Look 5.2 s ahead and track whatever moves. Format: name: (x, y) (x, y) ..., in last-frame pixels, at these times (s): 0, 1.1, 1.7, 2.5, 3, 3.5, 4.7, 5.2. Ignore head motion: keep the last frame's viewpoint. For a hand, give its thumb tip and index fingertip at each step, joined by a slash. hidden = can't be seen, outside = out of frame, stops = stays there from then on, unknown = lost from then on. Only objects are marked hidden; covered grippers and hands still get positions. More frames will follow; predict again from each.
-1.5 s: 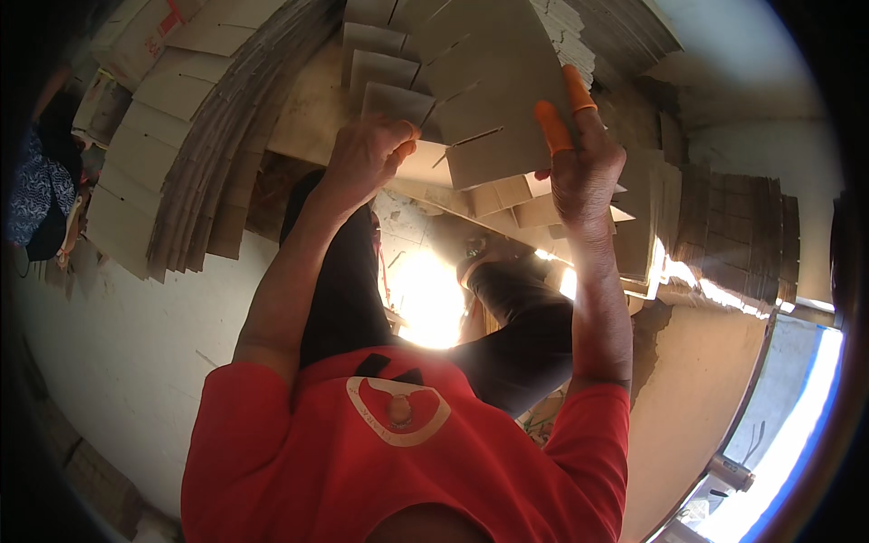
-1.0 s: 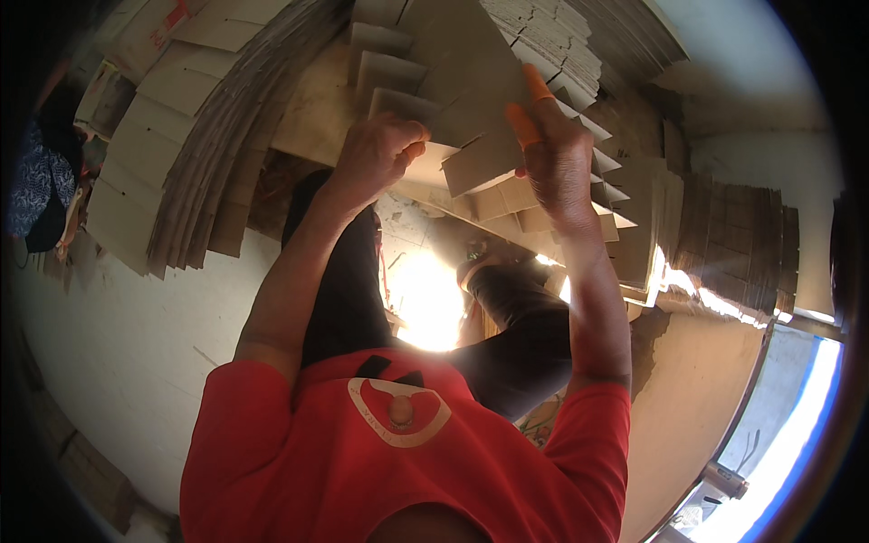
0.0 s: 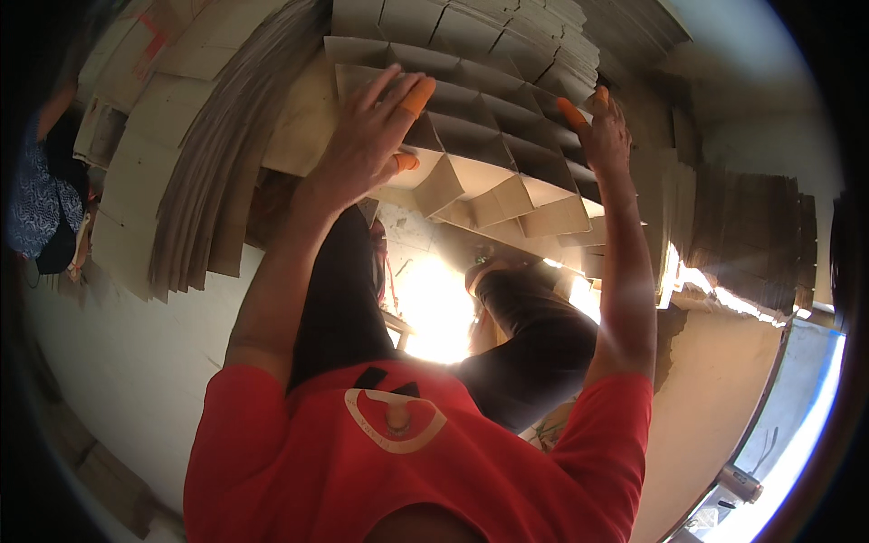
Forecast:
cardboard divider grid: (475, 140) (133, 116) (168, 94) (234, 31) stops
short slotted cardboard sheet: hidden (629, 216) (628, 212) (656, 186) (659, 136) (626, 123) (615, 122) (597, 108)
long slotted cardboard strip: hidden (453, 57) (453, 57) (453, 57) (454, 59) (450, 97) (494, 178) (502, 165)
long slotted cardboard strip: hidden hidden hidden hidden hidden hidden (487, 62) (454, 52)
left hand: (409, 148)/(429, 91) (162, 139)/(158, 115) (190, 142)/(180, 128) (489, 54)/(511, 22) (494, 45)/(504, 41) (519, 112)/(529, 114) (540, 167)/(544, 141) (498, 48)/(515, 38)
right hand: (564, 106)/(590, 95) (647, 233)/(672, 218) (648, 250)/(662, 247) (694, 248)/(691, 244) (681, 202)/(696, 197) (638, 162)/(669, 154) (602, 176)/(630, 160) (592, 173)/(623, 154)

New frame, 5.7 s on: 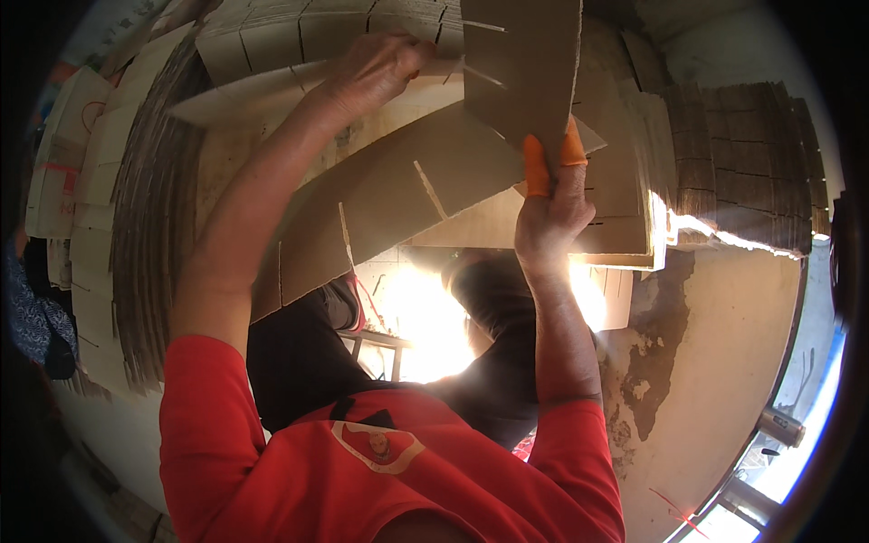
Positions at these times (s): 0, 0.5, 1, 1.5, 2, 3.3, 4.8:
short slotted cardboard sheet: (521, 65) (517, 78) (514, 74) (505, 67) (499, 66) (498, 76) (506, 79)
long slotted cardboard strip: (401, 183) (412, 189) (409, 201) (413, 223) (409, 228) (410, 223) (416, 256)
long slotted cardboard strip: (333, 81) (368, 93) (411, 147) (411, 170) (406, 175) (408, 178) (410, 223)
long slotted cardboard strip: hidden (340, 51) (340, 51) (334, 56) (326, 71) (400, 129) (399, 164)
long slotted cardboard strip: hidden hidden hidden hidden hidden (304, 45) (329, 70)
left hand: (400, 64)/(416, 59) (445, 84)/(458, 82) (466, 105)/(457, 68) (383, 32)/(397, 14) (403, 46)/(420, 40) (438, 77)/(437, 32) (393, 41)/(406, 36)
right hand: (533, 152)/(566, 117) (531, 155)/(542, 133) (525, 164)/(536, 156) (519, 166)/(534, 148) (518, 167)/(530, 154) (520, 172)/(527, 161) (526, 198)/(542, 177)

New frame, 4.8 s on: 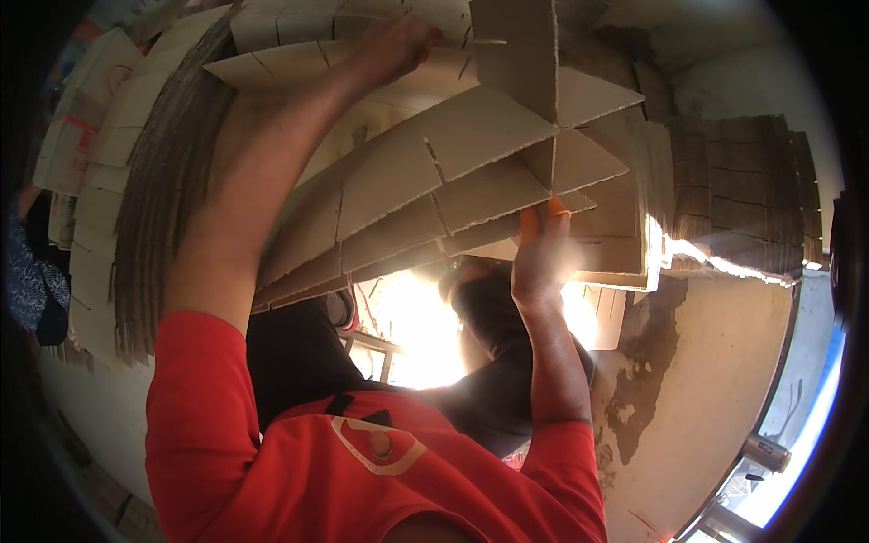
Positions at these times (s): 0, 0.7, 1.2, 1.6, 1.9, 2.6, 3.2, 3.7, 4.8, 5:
short slotted cardboard sheet: (519, 95) (518, 114) (498, 127) (492, 151) (501, 175) (504, 163) (503, 244) stops
long slotted cardboard strip: (421, 252) (417, 267) (407, 252) (417, 235) (408, 226) (406, 212) (397, 212) (385, 217) (381, 202) (383, 202)
long slotted cardboard strip: (418, 220) (414, 233) (405, 215) (414, 198) (408, 192) (395, 165) (396, 165) (389, 164) (380, 152) (380, 157)
long slotted cardboard strip: (414, 163) (408, 179) (401, 172) (412, 161) (406, 159) (394, 127) (393, 129) (390, 128) (372, 117) (370, 121)
long slotted cardboard strip: (353, 71) (356, 81) (373, 91) (386, 105) (412, 116) (386, 86) (380, 90) (369, 87) (352, 73) (352, 72)
short slotted cardboard sheet: (608, 210) (608, 210) (608, 210) (608, 210) (608, 210) (597, 189) (566, 163) (505, 159) (468, 145) (474, 146)
left hand: (416, 50)/(428, 47) (421, 55)/(427, 55) (422, 72)/(425, 66) (426, 92)/(425, 81) (394, 91)/(404, 59) (325, 110)/(329, 94) (358, 177)/(358, 154) (366, 158)/(360, 147) (380, 126)/(373, 121) (383, 139)/(377, 133)
right hand: (529, 208)/(545, 189) (522, 225)/(535, 207) (513, 222)/(532, 192) (525, 224)/(524, 193) (551, 194)/(551, 191) (632, 206)/(646, 198) (631, 217)/(656, 157) (571, 206)/(593, 143) (538, 199)/(553, 127) (541, 195)/(568, 125)

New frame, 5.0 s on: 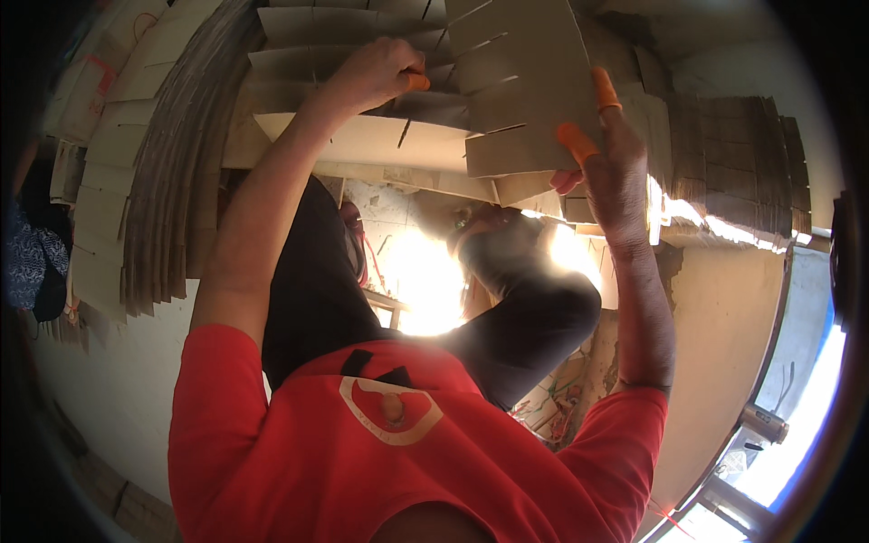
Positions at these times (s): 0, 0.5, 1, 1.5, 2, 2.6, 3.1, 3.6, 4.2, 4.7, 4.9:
short slotted cardboard sheet: (521, 190) (524, 184) (519, 187) (523, 185) (525, 185) (529, 185) (530, 178) (530, 182) (531, 109) (538, 112) (539, 115)
long slotted cardboard strip: (414, 143) (413, 135) (415, 137) (414, 138) (413, 136) (410, 142) (411, 148) (423, 152) (425, 154) (413, 166) (423, 174)
long slotted cardboard strip: (410, 105) (401, 97) (403, 100) (402, 99) (401, 96) (399, 102) (353, 95) (367, 95) (371, 96) (427, 103) (432, 101)
long slotted cardboard strip: (405, 71) (400, 65) (402, 69) (401, 68) (401, 66) (398, 72) (378, 59) (385, 59) (391, 63) (408, 74) (408, 78)
long slotted cardboard strip: (394, 24) (394, 22) (395, 25) (392, 30) (389, 25) (373, 22) (374, 25) (380, 29) (384, 34) (400, 43) (406, 47)
short slotted cardboard sheet: (519, 79) (505, 70) (487, 82) (481, 77) (479, 82) (474, 86) (480, 88) (484, 97) (491, 102) (480, 97) (488, 95)
left hand: (419, 84)/(412, 80) (415, 22)/(419, 7) (406, 21)/(407, 19) (408, 21)/(409, 18) (414, 66)/(424, 47) (403, 61)/(414, 48) (442, 124)/(448, 103) (427, 129)/(436, 121) (442, 149)/(436, 131) (420, 151)/(431, 145) (436, 158)/(443, 152)
right hand: (568, 129)/(588, 78) (560, 127)/(568, 66) (518, 143)/(520, 91) (512, 103)/(513, 63) (513, 104)/(517, 61) (509, 103)/(506, 78) (503, 101)/(496, 49) (516, 115)/(505, 48) (510, 136)/(507, 74) (500, 169)/(503, 107) (492, 186)/(500, 121)

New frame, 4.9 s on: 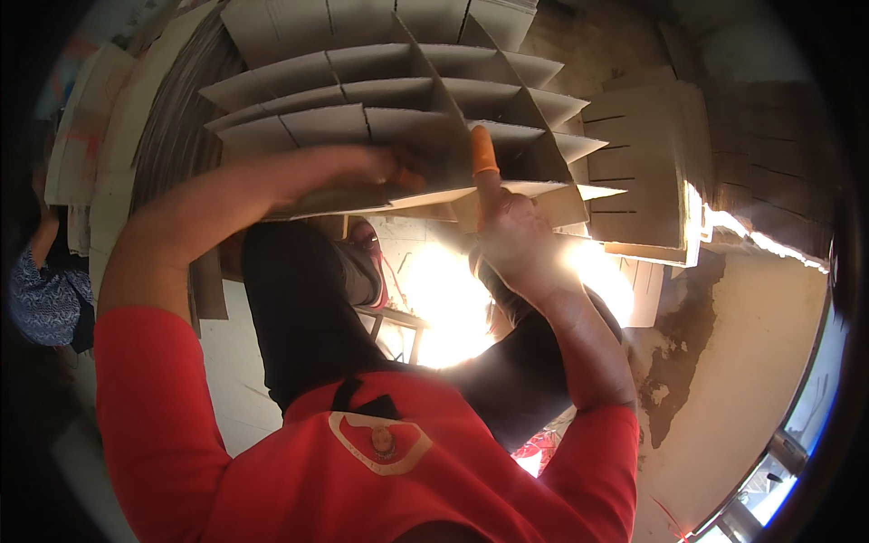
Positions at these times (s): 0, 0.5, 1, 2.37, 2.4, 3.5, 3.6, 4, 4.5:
short slotted cardboard sheet: (538, 125) (543, 129) (544, 138) (504, 217) (504, 217) (539, 218) (537, 215) (538, 216) (528, 218)
long slotted cardboard strip: (421, 200) (427, 213) (417, 216) (347, 217) (347, 217) (390, 188) (389, 187) (392, 182) (382, 181)
long slotted cardboard strip: (401, 129) (432, 147) (423, 142) (380, 211) (380, 211) (348, 137) (345, 136) (343, 130) (337, 132)
long slotted cardboard strip: (387, 95) (400, 111) (395, 106) hidden hidden (333, 93) (330, 93) (326, 85) (317, 94)
long slotted cardboard strip: (373, 62) (389, 68) (383, 66) hidden hidden (308, 64) (305, 65) (301, 57) (291, 66)
short slotted cardboard sheet: (455, 119) (460, 117) (464, 122) (457, 207) (457, 207) (484, 214) stops
short slotted cardboard sheet: (631, 163) (631, 163) (631, 163) (642, 134) (654, 133) (401, 83) (399, 80) (365, 86) (350, 105)
left hand: (427, 186)/(439, 173) (457, 184)/(467, 181) (448, 174)/(455, 163) (229, 256)/(216, 230) (236, 253)/(221, 227) (357, 175)/(358, 168) (354, 172)/(357, 166) (355, 167)/(359, 164) (357, 166)/(353, 171)
right hand: (489, 218)/(489, 140) (470, 225)/(478, 149) (462, 224)/(473, 149) (685, 173)/(703, 169) (689, 170)/(707, 168) (500, 88)/(506, 3) (500, 83)/outside (459, 70)/outside (428, 107)/(417, 41)

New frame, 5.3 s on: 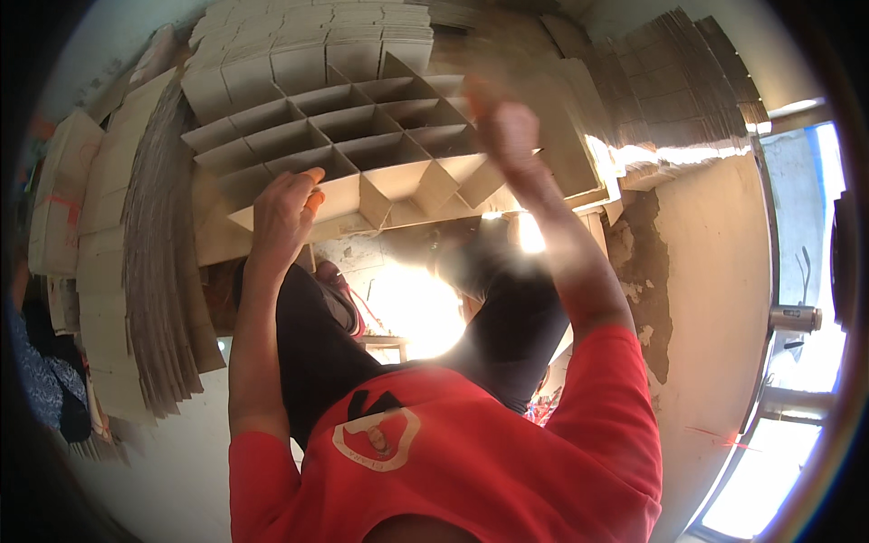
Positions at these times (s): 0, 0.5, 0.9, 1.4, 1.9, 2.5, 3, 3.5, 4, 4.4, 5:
short slotted cardboard sheet: (455, 119) (474, 132) (468, 131) (442, 133) (453, 192) (448, 197) (438, 195) (419, 111) (431, 124) hidden hidden
long slotted cardboard strip: (387, 186) (390, 184) (387, 188) (346, 196) (330, 207) (351, 206) (352, 216) (359, 204) (351, 185) hidden hidden
long slotted cardboard strip: (369, 152) (378, 152) (376, 154) (316, 169) (262, 181) (242, 180) (239, 178) (250, 176) (331, 158) hidden hidden
long slotted cardboard strip: (353, 124) (356, 123) (358, 123) (300, 137) (245, 152) (229, 155) (227, 156) (235, 153) (309, 132) hidden hidden
long slotted cardboard strip: (333, 99) (338, 99) (336, 99) (279, 113) (223, 129) (209, 133) (209, 136) (213, 134) (286, 110) hidden hidden
short slotted cardboard sheet: (407, 136) (416, 146) (416, 146) (401, 143) (417, 194) (420, 195) (421, 191) (381, 121) (404, 125) hidden hidden
short slotted cardboard sheet: (339, 152) (341, 157) (348, 158) (343, 161) (370, 210) (370, 206) (373, 208) (372, 203) (353, 143) hidden hidden
short slotted cardboard sheet: (557, 129) (542, 141) (548, 133) (508, 25) (304, 112) (276, 131) (274, 132) (278, 151) (291, 165) hidden hidden
left hand: (319, 195)/(319, 175) (294, 203)/(291, 177) (289, 209)/(281, 187) (266, 211)/(253, 193) (274, 207)/(269, 197) (277, 199)/(272, 189) (280, 201)/(277, 193) (282, 196)/(279, 189) (290, 186)/(274, 135) (300, 141)/(311, 109) (107, 259)/(98, 239)
right hand: (472, 113)/(470, 94) (571, 155)/(587, 145) (574, 147)/(592, 142) (559, 46)/(587, 8) (326, 88)/(318, 29) (285, 119)/(272, 72) (295, 123)/(285, 69) (288, 158)/(283, 141) (381, 63)/(405, 25) (392, 168)/(396, 146) (578, 136)/(600, 112)

